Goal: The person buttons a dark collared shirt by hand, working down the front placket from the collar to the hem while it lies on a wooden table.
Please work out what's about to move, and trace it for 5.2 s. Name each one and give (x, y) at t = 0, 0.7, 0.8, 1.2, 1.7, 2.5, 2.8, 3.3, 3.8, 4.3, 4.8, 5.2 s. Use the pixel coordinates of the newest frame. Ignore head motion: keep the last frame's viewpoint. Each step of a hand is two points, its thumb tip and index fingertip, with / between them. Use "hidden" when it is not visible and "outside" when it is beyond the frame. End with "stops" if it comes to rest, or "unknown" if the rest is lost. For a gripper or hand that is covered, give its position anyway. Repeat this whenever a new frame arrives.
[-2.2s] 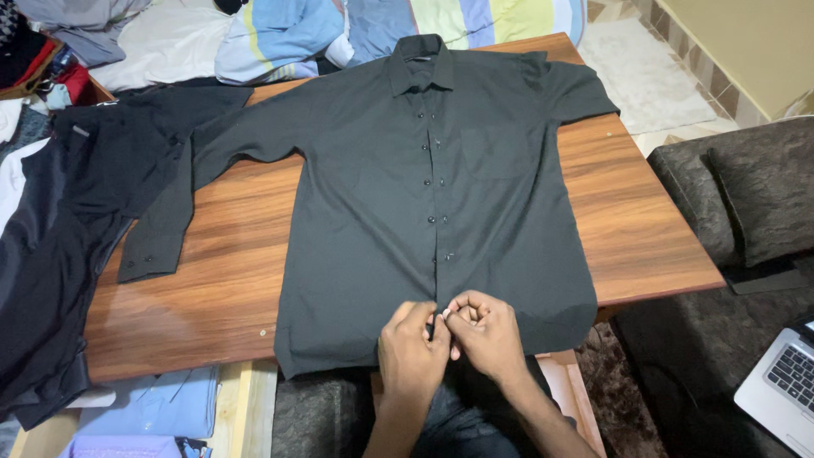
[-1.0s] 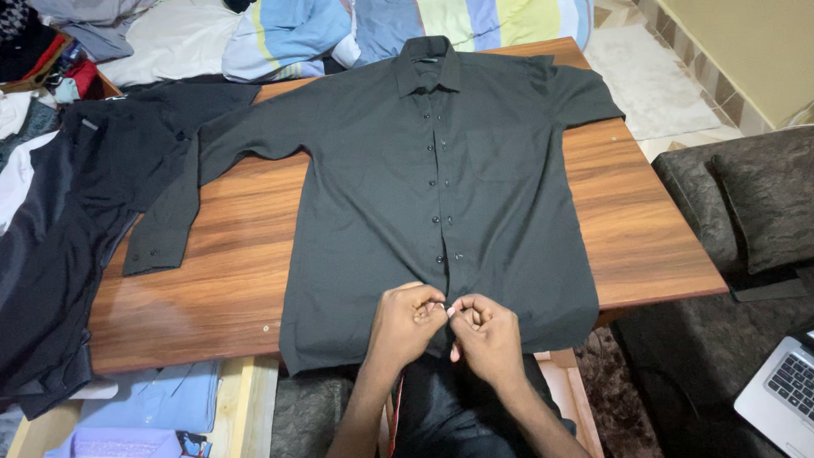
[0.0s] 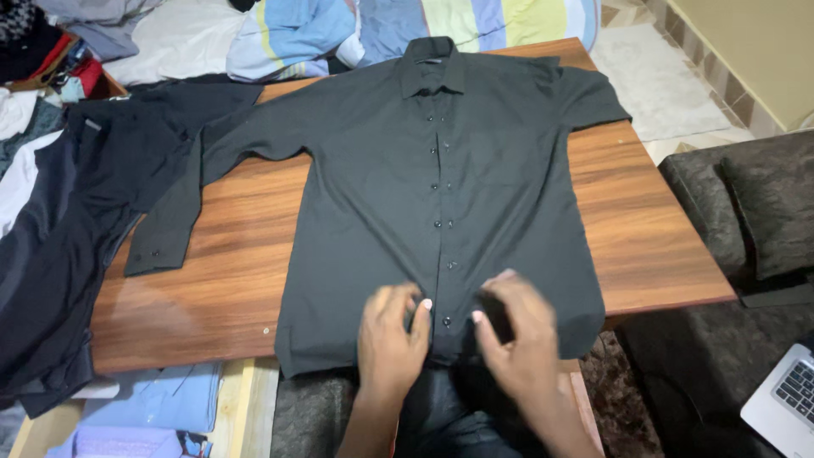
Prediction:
left hand: (429, 305)/(411, 292) (449, 296)/(420, 269) (451, 293)/(423, 266) (455, 298)/(450, 277) (429, 278)/(431, 267) (434, 265)/(432, 270) (436, 267)/(435, 271) (432, 264)/(429, 266) (436, 264)/(435, 269) stops
right hand: (476, 316)/(494, 287) (467, 285)/(467, 268) (458, 272)/(458, 272) (449, 259)/(461, 270) (450, 264)/(457, 278) (449, 266)/(453, 276) (449, 265)/(447, 272) (449, 265)/(449, 272) (446, 261)/(449, 270) stops

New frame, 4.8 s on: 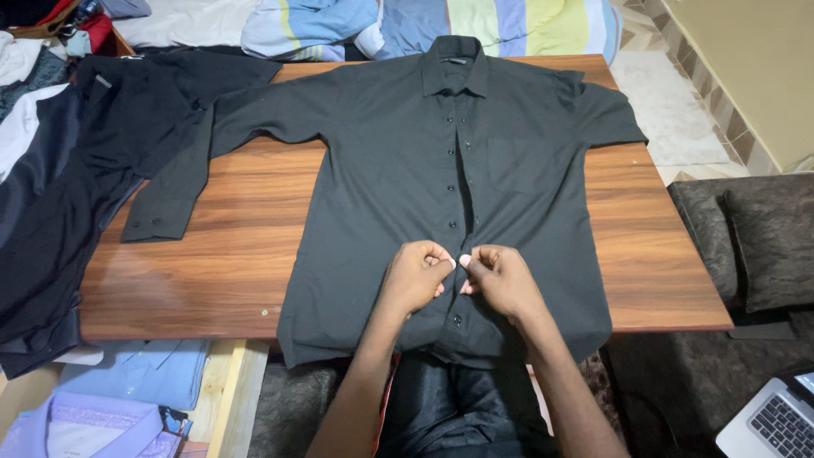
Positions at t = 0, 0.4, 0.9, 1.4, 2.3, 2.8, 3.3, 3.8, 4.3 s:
dark collared button-up shirt: (457, 207) (456, 208) (458, 207) (457, 206) (459, 205) (458, 203) (458, 168) stops
left hand: (450, 261)/(448, 266) (451, 262)/(450, 267) (451, 262)/(447, 266) (448, 259)/(447, 262) (450, 255)/(445, 255) (442, 220)/(440, 211) (451, 157)/(436, 127) (454, 143)/(452, 137) (459, 152)/(459, 152)
right hand: (461, 256)/(463, 274) (463, 257)/(463, 273) (464, 257)/(462, 271) (468, 265)/(460, 267) (469, 263)/(462, 265) (466, 212)/(480, 201) (464, 151)/(473, 123) (457, 175)/(472, 174) (474, 172)/(468, 173)

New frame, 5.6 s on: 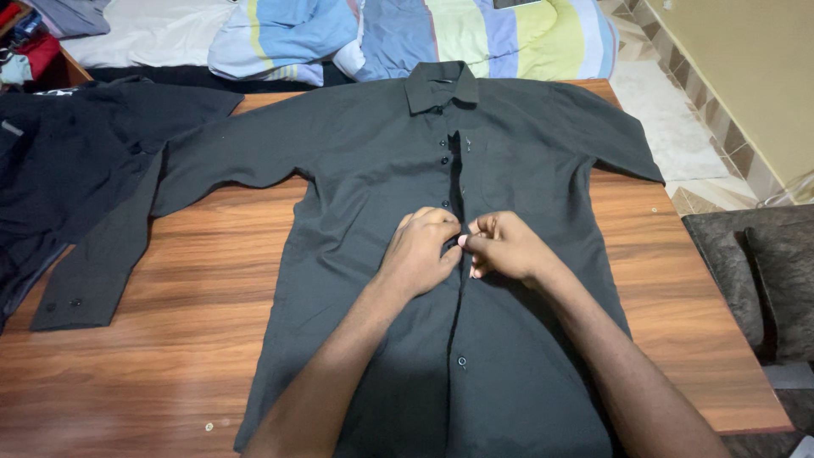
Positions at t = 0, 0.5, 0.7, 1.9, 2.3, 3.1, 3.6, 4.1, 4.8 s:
left hand: (456, 248)/(458, 233) (441, 247)/(447, 231) (445, 246)/(448, 240) (451, 242)/(444, 237) (454, 237)/(450, 233) (453, 236)/(459, 229) (445, 240)/(453, 235) (444, 231)/(420, 190) (455, 191)/(459, 181)
right hand: (460, 239)/(466, 250) (467, 235)/(472, 248) (467, 231)/(465, 245) (475, 232)/(463, 240) (464, 238)/(462, 250) (466, 238)/(463, 250) (468, 238)/(462, 246) (459, 235)/(487, 193) (459, 215)/(472, 207)

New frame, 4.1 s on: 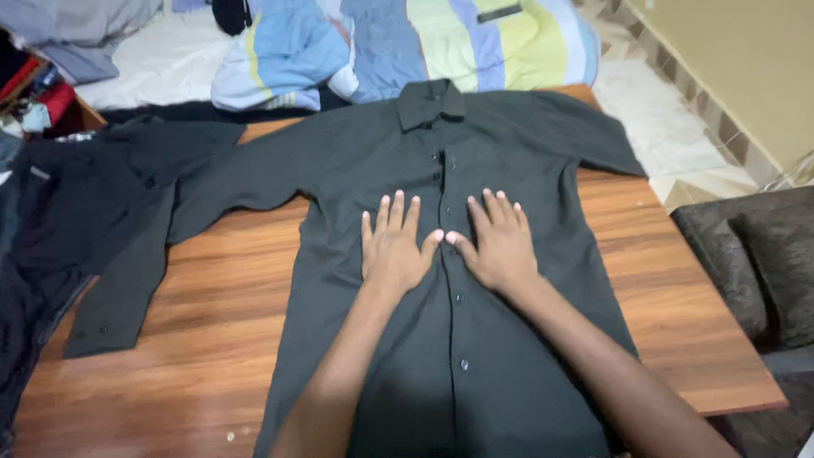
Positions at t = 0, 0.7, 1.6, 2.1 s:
dark collared button-up shirt: (445, 238) (454, 240) (458, 254) (457, 254)
left hand: (438, 234)/(413, 198) (445, 197)/(448, 186) (446, 232)/(447, 222) (448, 226)/(448, 221)
right hand: (453, 237)/(475, 196) (449, 218)/(462, 210) (475, 221)/(473, 232) (472, 218)/(471, 230)

